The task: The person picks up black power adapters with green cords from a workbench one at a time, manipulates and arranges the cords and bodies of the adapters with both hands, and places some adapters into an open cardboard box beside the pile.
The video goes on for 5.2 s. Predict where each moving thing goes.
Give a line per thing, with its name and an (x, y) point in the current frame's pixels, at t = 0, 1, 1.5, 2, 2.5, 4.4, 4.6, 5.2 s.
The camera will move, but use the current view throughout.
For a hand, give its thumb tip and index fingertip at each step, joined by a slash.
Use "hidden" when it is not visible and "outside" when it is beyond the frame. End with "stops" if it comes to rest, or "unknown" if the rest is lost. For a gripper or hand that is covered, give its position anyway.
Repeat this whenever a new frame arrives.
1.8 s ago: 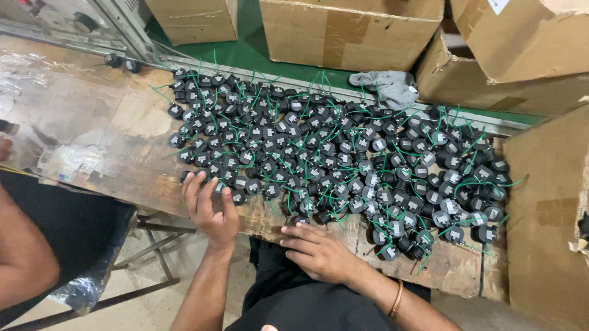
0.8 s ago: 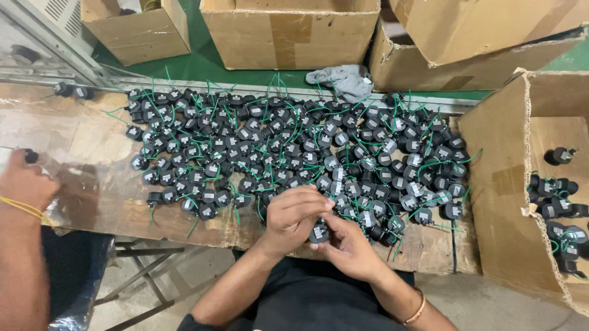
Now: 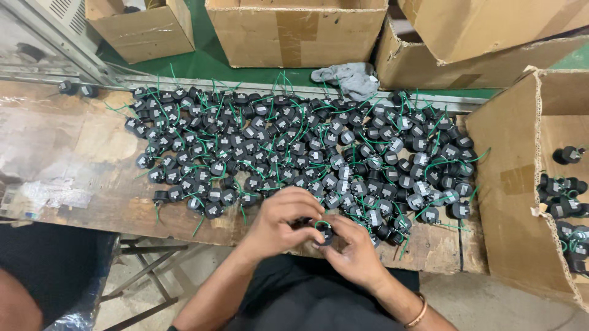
black adapter with green cord: (324, 235) (341, 241) (332, 231) hidden hidden hidden hidden hidden
black adapter with green cord: hidden (276, 155) (313, 224) (325, 234) (337, 234) hidden hidden hidden
left hand: (320, 237)/(312, 215) (282, 166)/(284, 162) (315, 208)/(319, 205) (329, 228)/(314, 223) (295, 160)/(288, 155) (284, 169)/(285, 154) (284, 165)/(289, 157) (297, 161)/(305, 156)
right hand: (322, 247)/(320, 224) (328, 238)/(325, 228) (317, 251)/(324, 211) (327, 239)/(329, 221) (327, 240)/(331, 214) unknown

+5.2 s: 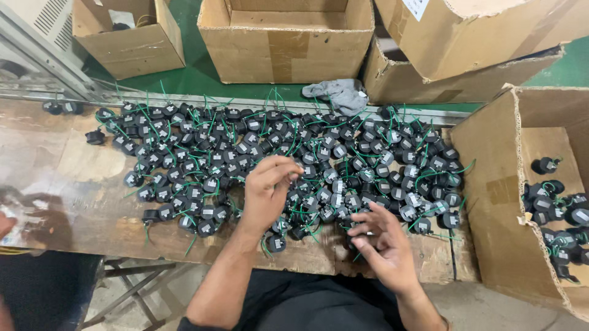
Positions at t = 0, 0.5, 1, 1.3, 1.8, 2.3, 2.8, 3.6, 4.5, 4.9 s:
black adapter with green cord: (281, 180) (338, 237) (334, 248) (343, 242) hidden hidden hidden hidden hidden hidden
black adapter with green cord: hidden (274, 176) (274, 176) (296, 202) (335, 249) (332, 253) (344, 240) hidden hidden hidden
black adapter with green cord: hidden hidden hidden hidden (285, 188) (285, 188) (299, 213) (323, 255) (353, 256) (348, 259)
black adapter with green cord: hidden hidden hidden hidden hidden hidden hidden hidden (297, 185) (332, 247)
left hand: (292, 176)/(299, 171) (323, 242)/(330, 232) (305, 206)/(296, 196) (288, 174)/(288, 170) (333, 241)/(340, 233) (322, 243)/(315, 232) (286, 186)/(294, 177) (331, 247)/(315, 238) (290, 185)/(297, 179) (333, 231)/(339, 225)
right hand: (359, 241)/(372, 204) (333, 249)/(335, 227) (325, 255)/(331, 235) (329, 246)/(337, 217) (320, 258)/(325, 236) (316, 261)/(323, 243) (327, 245)/(326, 223) (316, 261)/(320, 241) (326, 257)/(339, 245) (323, 263)/(328, 237)

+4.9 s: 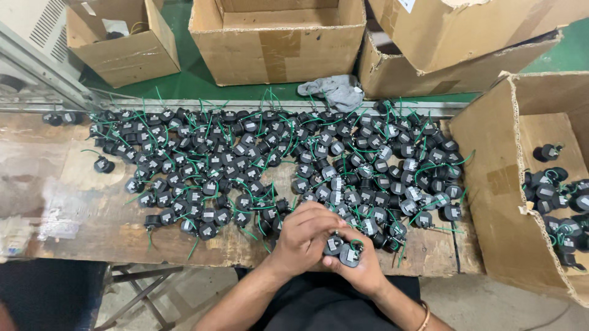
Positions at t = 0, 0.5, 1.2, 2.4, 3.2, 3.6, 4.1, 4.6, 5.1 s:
black adapter with green cord: hidden hidden (279, 223) (336, 253) (342, 258) (346, 249) hidden hidden hidden
left hand: (332, 229)/(338, 222) (339, 240)/(321, 234) (299, 213)/(291, 205) (335, 245)/(341, 238) (310, 200)/(308, 188) (294, 190)/(304, 181) (340, 248)/(343, 240) (344, 247)/(326, 241) (275, 194)/(264, 182)
right hand: (325, 261)/(330, 234) (328, 260)/(331, 236) (585, 225)/(571, 220) (329, 265)/(328, 241) (330, 265)/(332, 247) (336, 255)/(334, 238) (328, 264)/(333, 241) (331, 262)/(337, 245) (336, 260)/(337, 237)

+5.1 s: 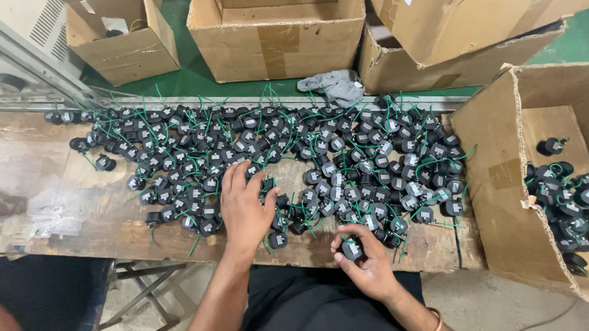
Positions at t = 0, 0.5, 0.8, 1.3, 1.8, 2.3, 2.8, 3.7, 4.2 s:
black adapter with green cord: hidden hidden (331, 253) (350, 249) (346, 263) (354, 264) (354, 264) (354, 265) (350, 268)
black adapter with green cord: hidden hidden hidden hidden hidden hidden (258, 188) (338, 256) (335, 260)
left hand: (275, 190)/(264, 178) (267, 177)/(269, 169) (328, 230)/(332, 223) (344, 257)/(338, 241) (310, 224)/(295, 219) (268, 187)/(260, 171) (266, 184)/(263, 174) (332, 247)/(336, 242) (345, 258)/(332, 246)
right hand: (336, 256)/(338, 233) (334, 253)/(331, 240) (330, 267)/(333, 233) (333, 258)/(336, 239) (324, 268)/(336, 255) (326, 266)/(345, 258) (327, 266)/(346, 259) (328, 271)/(337, 248) (326, 269)/(331, 249)

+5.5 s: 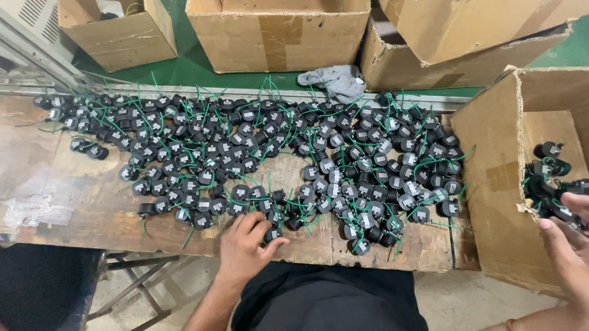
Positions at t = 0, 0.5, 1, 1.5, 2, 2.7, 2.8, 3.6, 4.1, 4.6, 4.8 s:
black adapter with green cord: (272, 235) (272, 230) (323, 265) (319, 260) (334, 262) (333, 256) (333, 255) hidden hidden hidden hidden
black adapter with green cord: hidden hidden hidden hidden hidden (241, 213) (241, 213) (316, 270) (317, 266) (331, 254) (335, 252)
black adapter with green cord: hidden hidden hidden hidden hidden (259, 218) (259, 218) (259, 218) (259, 218) (256, 221) (274, 230)
left hand: (283, 238)/(268, 226) (277, 236)/(274, 225) (324, 247)/(328, 247) (324, 253)/(308, 247) (257, 224)/(250, 215) (243, 218)/(243, 214) (237, 216)/(237, 213) (317, 250)/(320, 250) (318, 260)/(305, 254) (261, 228)/(258, 219) (252, 222)/(250, 217)
right hand: (545, 225)/(575, 208) (450, 237)/(463, 225) (316, 279)/(313, 250) (317, 266)/(317, 245) (320, 268)/(325, 251) (324, 259)/(319, 247) (324, 258)/(319, 247) (318, 280)/(316, 252) (315, 271)/(314, 250) (322, 263)/(321, 237) (326, 256)/(320, 242)

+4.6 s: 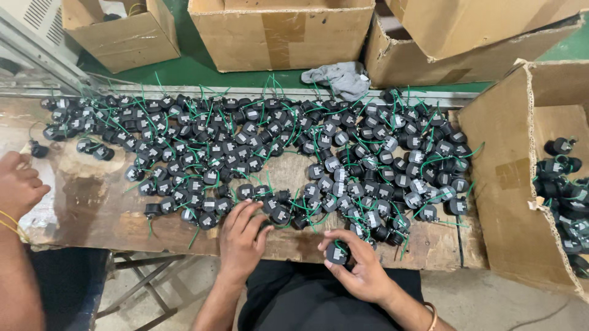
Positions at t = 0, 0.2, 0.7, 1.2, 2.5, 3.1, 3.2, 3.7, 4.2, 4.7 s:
black adapter with green cord: (261, 221) (279, 230) (332, 257) (339, 253) (347, 265) (344, 263) (344, 262) (378, 250) (376, 247) (361, 256)
black adapter with green cord: (245, 191) (245, 191) (245, 191) (245, 191) (284, 239) (329, 248) (328, 254) (364, 238) (367, 230) (346, 241)
black adapter with green cord: (263, 192) (263, 192) (263, 192) (263, 192) (263, 192) (263, 192) (263, 192) (268, 202) (272, 200) (326, 249)
left hand: (266, 227)/(263, 218) (258, 222)/(255, 217) (324, 248)/(318, 241) (327, 260)/(328, 250) (290, 229)/(285, 223) (334, 249)/(318, 243) (336, 245)/(317, 241) (279, 215)/(272, 206) (265, 212)/(262, 203) (331, 243)/(328, 231)
right hand: (328, 263)/(326, 236) (332, 255)/(325, 241) (319, 270)/(320, 241) (328, 263)/(330, 244) (322, 276)/(321, 240) (324, 261)/(332, 237) (323, 262)/(330, 240) (364, 256)/(355, 226) (359, 247)/(357, 218) (338, 263)/(333, 232)

